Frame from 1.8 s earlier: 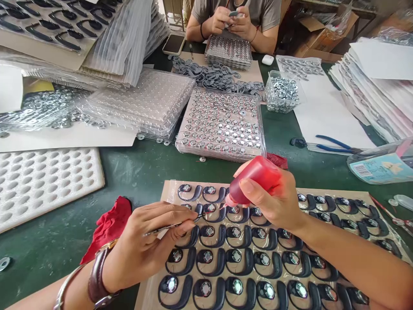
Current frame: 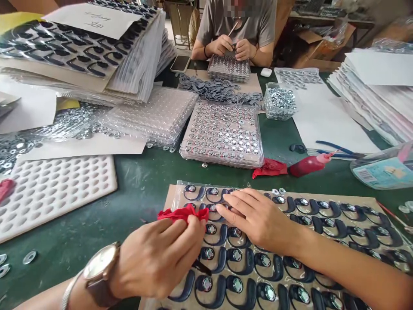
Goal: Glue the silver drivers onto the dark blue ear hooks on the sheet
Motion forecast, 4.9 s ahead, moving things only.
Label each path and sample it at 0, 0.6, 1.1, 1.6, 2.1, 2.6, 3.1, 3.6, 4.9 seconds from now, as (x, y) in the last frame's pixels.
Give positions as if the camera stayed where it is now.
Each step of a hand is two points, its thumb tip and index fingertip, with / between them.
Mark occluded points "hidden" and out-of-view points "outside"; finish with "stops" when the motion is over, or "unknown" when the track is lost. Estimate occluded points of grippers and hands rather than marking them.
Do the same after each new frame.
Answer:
red glue squeeze bottle: (308, 165) (308, 165) (308, 165) (277, 150) (237, 167) (230, 171) (234, 168) (236, 168) (237, 170)
black tweezers: (197, 263) hidden hidden (191, 224) (201, 222) (207, 222) (206, 222) (205, 221) (186, 205)
crumpled red cloth: (184, 215) (204, 209) (171, 210) (128, 212) stops
left hand: (185, 251)/(202, 233) (195, 232)/(210, 220) unknown
right hand: (234, 216)/(220, 208) (236, 215)/(221, 207) (290, 174)/(274, 161) (250, 160)/(258, 161) (219, 175)/(226, 182) (213, 181)/(219, 181) (217, 174)/(222, 181) (219, 174)/(224, 181) (220, 177)/(225, 182)

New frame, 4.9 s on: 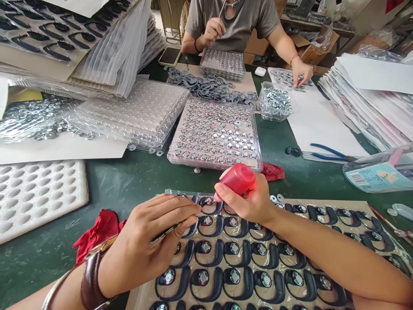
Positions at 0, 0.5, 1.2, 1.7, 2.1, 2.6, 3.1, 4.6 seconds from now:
red glue squeeze bottle: (236, 181) (231, 183) (231, 180) (228, 179) (272, 178) (263, 181) (267, 179) (272, 179)
black tweezers: (174, 226) (174, 204) (191, 239) (189, 240) (212, 248) (230, 236) (230, 236) (205, 223)
left hand: (188, 218)/(203, 215) (189, 205)/(199, 204) (182, 256)/(204, 235) (185, 250)/(205, 230) (207, 254)/(227, 232) (224, 261)/(236, 240) (221, 257)/(237, 238) (216, 217)/(232, 212)
right hand: (216, 188)/(221, 193) (212, 194)/(216, 193) (212, 189)/(217, 192) (210, 194)/(216, 192) (251, 185)/(253, 188) (243, 189)/(247, 195) (246, 184)/(247, 190) (251, 183)/(252, 192)

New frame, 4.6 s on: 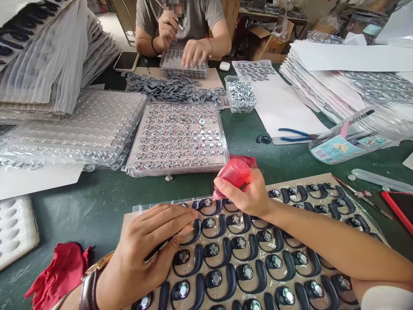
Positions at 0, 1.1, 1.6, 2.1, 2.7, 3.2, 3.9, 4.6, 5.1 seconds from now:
red glue squeeze bottle: (232, 177) (234, 176) (233, 198) (233, 197) (237, 195) (239, 195) (238, 195) (240, 198) (258, 188)
black tweezers: (169, 239) (167, 251) (205, 260) (205, 258) (204, 257) (204, 256) (202, 257) (171, 263) (193, 273)
left hand: (184, 228)/(199, 219) (178, 240)/(197, 228) (191, 304)/(212, 270) (188, 304)/(211, 272) (188, 303)/(210, 270) (191, 300)/(209, 266) (191, 291)/(210, 263) (186, 249)/(206, 241) (189, 267)/(217, 260)
right hand: (216, 185)/(220, 192) (214, 191)/(220, 192) (216, 213)/(222, 211) (214, 210)/(219, 207) (218, 206)/(221, 206) (219, 204)/(223, 203) (219, 204)/(223, 210) (221, 213)/(228, 215) (243, 197)/(240, 201)

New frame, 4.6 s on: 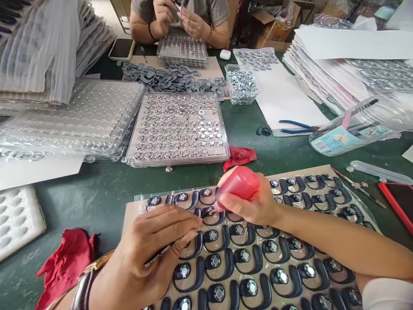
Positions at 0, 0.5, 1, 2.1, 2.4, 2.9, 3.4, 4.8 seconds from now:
red glue squeeze bottle: (237, 187) (256, 176) (239, 211) (236, 208) (239, 207) (240, 211) (245, 217) (245, 235)
black tweezers: (172, 245) (192, 254) (204, 285) (208, 285) (206, 287) outside outside outside
left hand: (185, 233)/(205, 226) (188, 249)/(215, 244) outside/(217, 291) outside/(219, 292) outside/(218, 288) outside/(215, 282) outside/(211, 300) outside
right hand: (219, 201)/(225, 202) (240, 184)/(238, 189) (221, 231)/(230, 231) (216, 226)/(222, 223) (222, 219)/(228, 226) (221, 228)/(228, 230) (226, 254)/(232, 243) (224, 258)/(231, 253)

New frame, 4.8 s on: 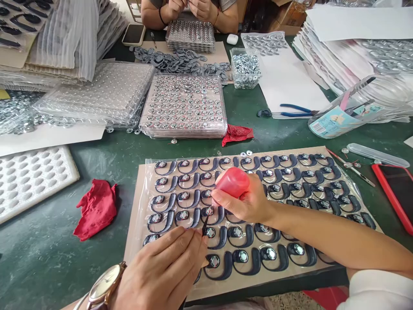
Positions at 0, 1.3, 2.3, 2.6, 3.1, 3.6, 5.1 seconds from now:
red glue squeeze bottle: (231, 184) (228, 193) (232, 211) (233, 210) (236, 207) (237, 209) (245, 242)
black tweezers: (198, 250) (173, 247) (200, 274) (200, 274) (200, 275) (195, 278) outside
left hand: (187, 276)/(206, 252) (183, 238)/(202, 232) outside/(207, 280) outside/(208, 279) (185, 306)/(208, 278) (182, 291)/(206, 273) outside
right hand: (212, 196)/(218, 199) (208, 210)/(216, 208) (210, 230)/(223, 229) (213, 228)/(223, 227) (216, 223)/(223, 222) (216, 226)/(223, 228) (222, 266)/(235, 266)

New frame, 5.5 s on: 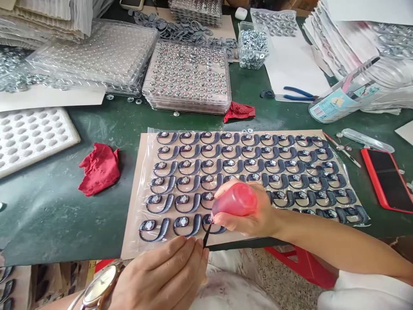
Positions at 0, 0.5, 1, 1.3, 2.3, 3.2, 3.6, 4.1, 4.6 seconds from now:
red glue squeeze bottle: (235, 201) (239, 195) (241, 194) (242, 195) (238, 200) (263, 180) (266, 178) (280, 171) (284, 159)
black tweezers: (202, 253) (201, 251) (201, 251) (200, 250) (168, 255) (196, 236) (199, 230) (200, 243) (191, 231)
small round silver driver: (210, 220) (210, 220) (210, 220) (210, 220) (210, 220) (210, 220) (210, 220) (210, 220) (214, 208)
left hand: (191, 283)/(204, 263) (193, 275)/(205, 260) (192, 273)/(206, 255) (191, 274)/(208, 256) (180, 240)/(203, 237) (198, 223)/(211, 218) (200, 219)/(208, 217) (199, 227)/(213, 212) (190, 222)/(210, 208)
right hand: (213, 221)/(224, 221) (217, 210)/(230, 214) (219, 207)/(226, 211) (221, 209)/(229, 215) (217, 218)/(227, 220) (250, 185)/(248, 196) (249, 185)/(245, 180) (268, 167)/(260, 185) (281, 148)/(264, 173)

